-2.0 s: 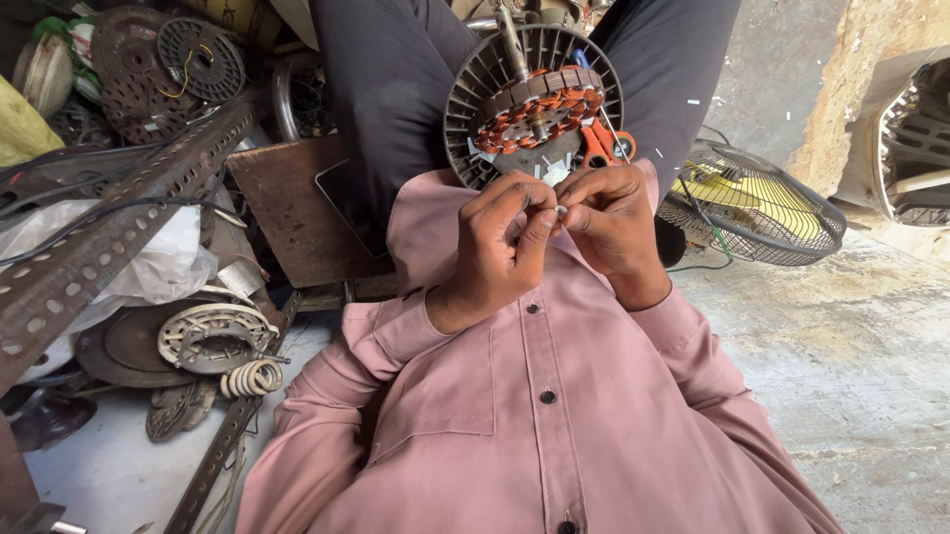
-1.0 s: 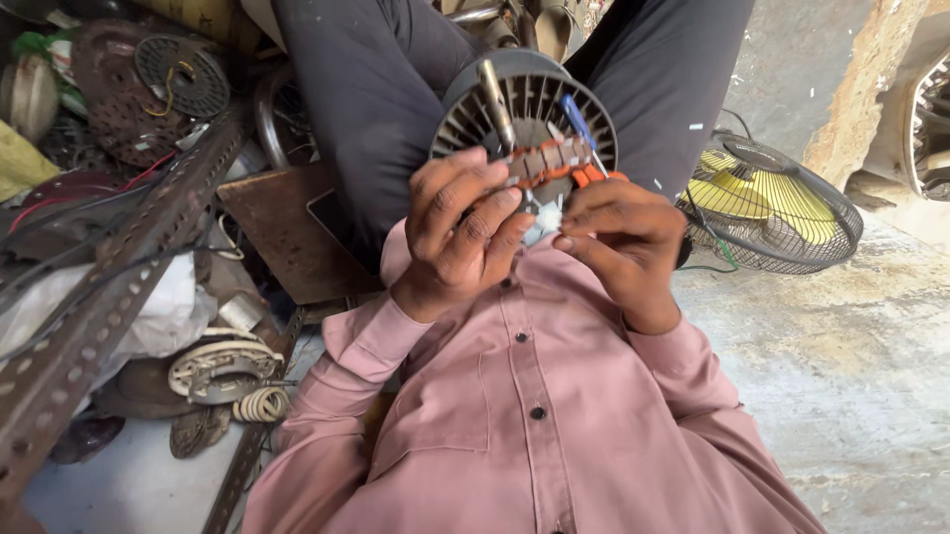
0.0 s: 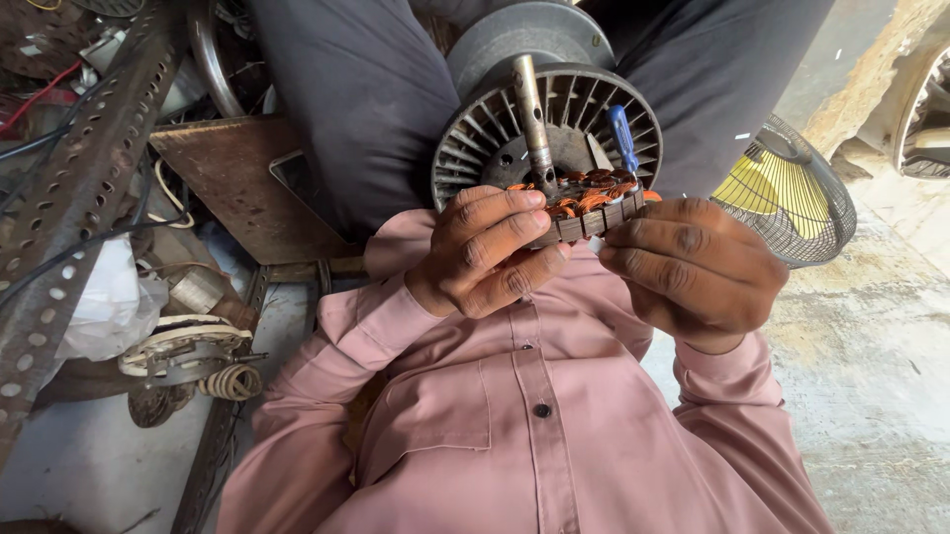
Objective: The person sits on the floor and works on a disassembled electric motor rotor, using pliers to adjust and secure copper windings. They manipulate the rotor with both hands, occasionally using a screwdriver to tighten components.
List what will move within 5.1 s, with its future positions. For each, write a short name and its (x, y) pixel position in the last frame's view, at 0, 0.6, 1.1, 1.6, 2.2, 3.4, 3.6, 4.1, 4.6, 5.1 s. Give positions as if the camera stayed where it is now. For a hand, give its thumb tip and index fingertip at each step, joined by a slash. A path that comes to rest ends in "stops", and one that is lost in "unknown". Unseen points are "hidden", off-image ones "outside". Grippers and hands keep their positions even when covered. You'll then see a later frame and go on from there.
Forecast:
copper-wound motor rotor with shaft: (573, 206) (573, 206) (575, 209) (575, 210) (576, 210) (543, 200) (529, 186) (530, 184) (540, 188) (544, 183)
small white insulation piece: hidden (595, 250) (590, 246) (599, 251) (591, 243) (574, 251) hidden hidden hidden hidden
left hand: (568, 245)/(568, 253) (571, 252)/(578, 248) (559, 248)/(575, 248) (564, 257)/(576, 253) (560, 256)/(578, 248) (556, 242)/(500, 142) (546, 217)/(491, 159) (548, 213)/(513, 167) (552, 217)/(596, 210) (563, 201)/(592, 163)
right hand: (601, 240)/(614, 245) (601, 237)/(609, 245) (602, 242)/(612, 243) (623, 245)/(620, 254) (612, 251)/(615, 240) (588, 261)/(606, 234) (578, 252)/(595, 227) (576, 243)/(601, 224) (587, 244)/(617, 226) (576, 238)/(591, 197)

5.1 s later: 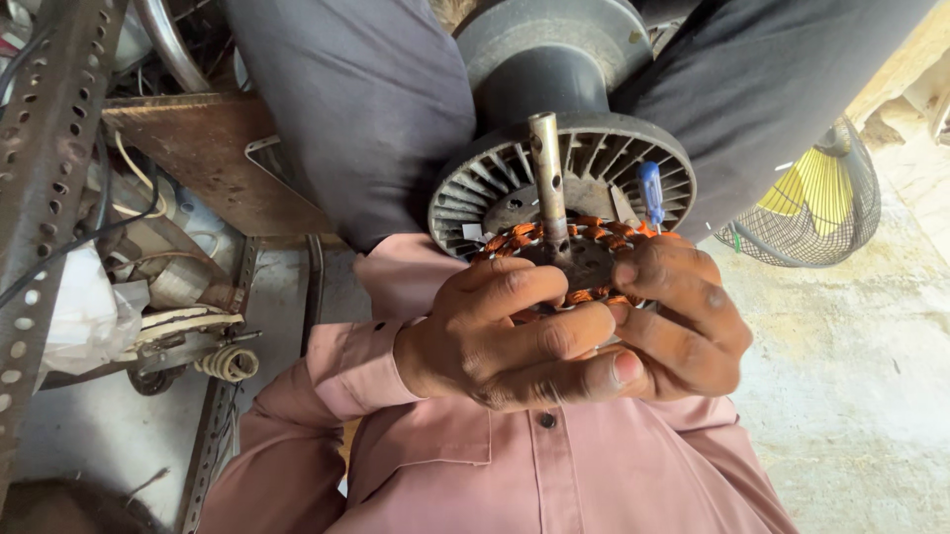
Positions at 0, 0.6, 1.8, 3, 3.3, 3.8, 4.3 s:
copper-wound motor rotor with shaft: (567, 274) (576, 294) (572, 290) (589, 334) (569, 372) (574, 395) (579, 379)
blue-handled screwdriver: (655, 218) (655, 218) (834, 351) (660, 316) stops
left hand: (590, 325)/(640, 361) (583, 338)/(593, 382) (585, 342)/(582, 363) (504, 437)/(523, 219) (533, 435)/(534, 230) (546, 422)/(550, 233) (533, 440)/(540, 219)
right hand: (598, 363)/(622, 306) (660, 324)/(700, 262) (861, 363)/(879, 331) (680, 312)/(694, 304) (709, 332)/(718, 327) (639, 403)/(662, 428) (675, 381)/(689, 395)

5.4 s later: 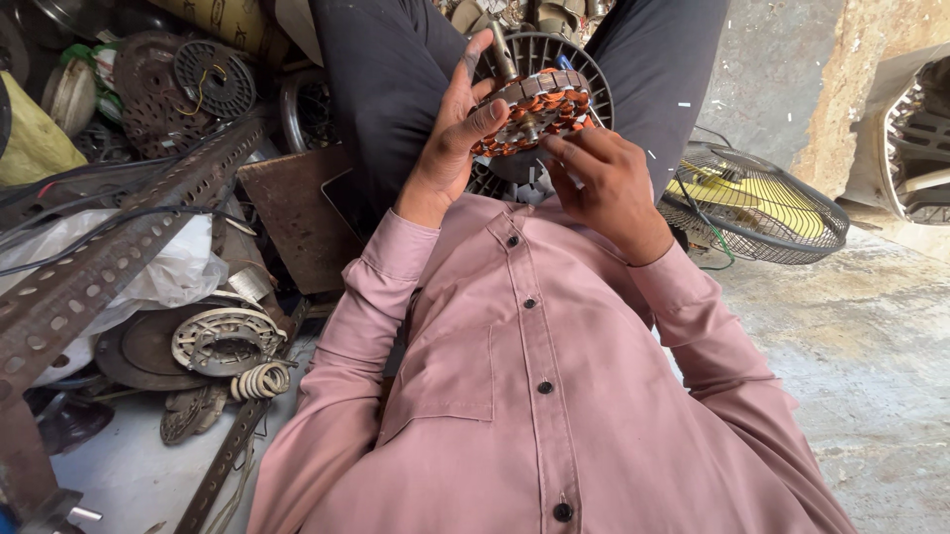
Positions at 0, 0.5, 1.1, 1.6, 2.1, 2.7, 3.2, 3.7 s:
copper-wound motor rotor with shaft: (530, 113) (529, 109) (528, 112) (523, 110) (523, 110) (546, 106) (541, 136) (540, 100)
left hand: (500, 112)/(486, 33) (496, 110)/(482, 28) (502, 110)/(486, 26) (430, 112)/(424, 81) (480, 158)/(472, 144) (514, 118)/(514, 66) (570, 204)/(528, 136) (541, 168)/(535, 103)
right hand: (550, 162)/(544, 141) (550, 163)/(558, 157) (606, 147)/(614, 138) (595, 151)/(598, 138) (600, 145)/(605, 133) (632, 65)/(586, 61) (656, 110)/(612, 75) (625, 115)/(616, 73)

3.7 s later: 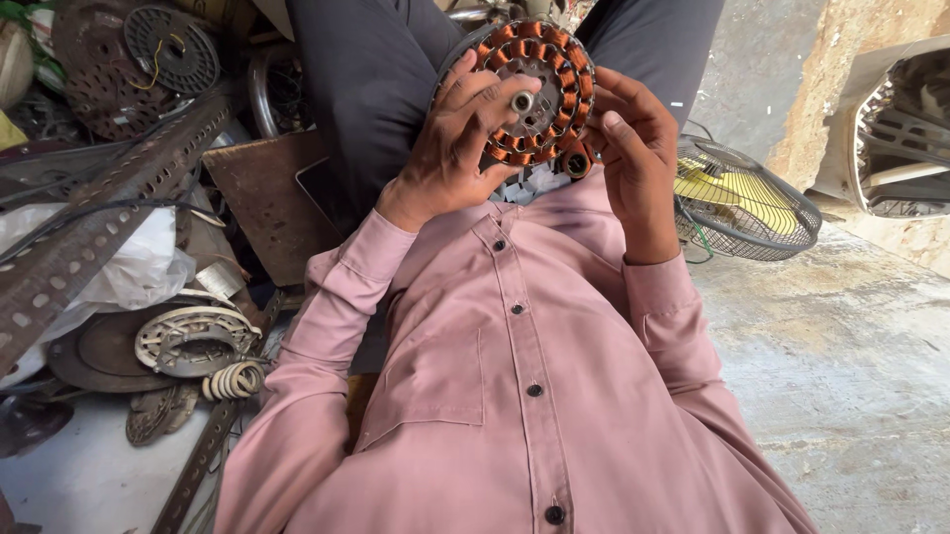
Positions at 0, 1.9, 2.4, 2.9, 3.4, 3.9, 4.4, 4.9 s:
copper-wound motor rotor with shaft: (522, 93) (525, 134) stops
orange-handled scissors: (579, 151) (579, 151) (579, 151) (579, 151) (590, 134) (606, 178) (579, 141) (590, 130)
small yellowish strip: hidden hidden hidden hidden (387, 10) (465, 86) (507, 69) (562, 46)
right hand: (610, 114)/(602, 70) (665, 89)/(677, 69) (664, 87)/(675, 67) (613, 138)/(619, 117) (583, 157)/(594, 125) (600, 207)/(615, 178) (580, 188)/(573, 142) (577, 178)/(573, 139)

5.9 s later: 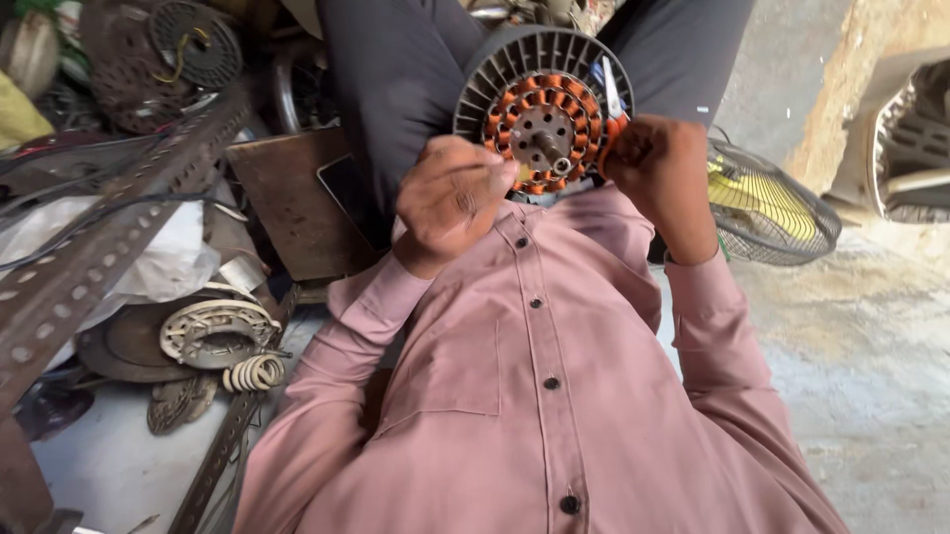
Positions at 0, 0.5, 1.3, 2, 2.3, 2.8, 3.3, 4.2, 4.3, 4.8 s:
copper-wound motor rotor with shaft: (542, 132) (542, 132) (542, 132) (556, 113) (557, 110) (577, 118) (583, 122) (545, 113) stops
small yellowish strip: (521, 174) (561, 199) (559, 195) (571, 169) hidden hidden hidden (584, 162) (555, 178) (553, 199)
left hand: (518, 172)/(515, 168) (550, 210)/(553, 200) (556, 184)/(552, 184) (571, 143)/(568, 114) (565, 142)/(562, 112) (566, 142)/(561, 109) (561, 139)/(561, 106) (537, 158)/(519, 146) (542, 178)/(528, 168) (542, 191)/(538, 190)
right hand: (612, 159)/(623, 157) (568, 206)/(569, 187) (562, 197)/(568, 185) (590, 171)/(587, 165) (591, 173)/(589, 160) (577, 159)/(580, 155) (578, 157)/(579, 157) (582, 169)/(587, 156) (571, 178)/(575, 168) (560, 204)/(566, 195)

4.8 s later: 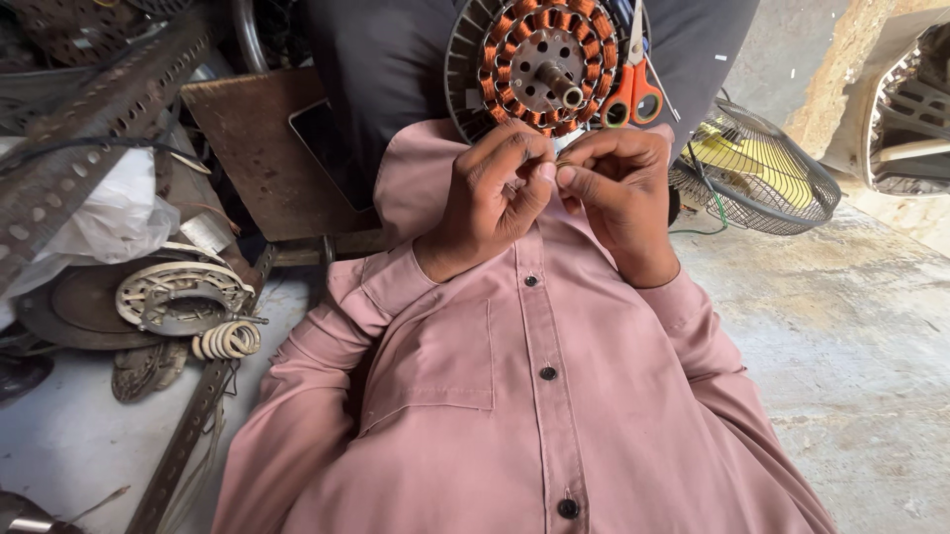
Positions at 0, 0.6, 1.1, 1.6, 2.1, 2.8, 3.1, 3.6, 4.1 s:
orange-handled scissors: (634, 77) (634, 77) (636, 80) (634, 139) (579, 177) (580, 168) (585, 176) (592, 184) (625, 139)
small yellowish strip: (558, 168) (571, 183) (559, 161) (557, 123) (577, 106) (586, 99) (583, 99) (584, 94) (585, 114)
left hand: (548, 159)/(543, 157) (564, 187)/(556, 193) (550, 162)/(544, 186) (553, 133)/(550, 157) (570, 118)/(575, 132) (578, 110)/(588, 130) (578, 106)/(577, 134) (576, 105)/(576, 133) (579, 118)/(576, 137)
right hand: (563, 174)/(571, 163) (601, 159)/(616, 122) (630, 125)/(658, 84) (616, 164)/(634, 121) (566, 223)/(578, 165) (567, 207)/(583, 158) (573, 211)/(584, 163) (586, 224)/(592, 171) (614, 156)/(631, 115)

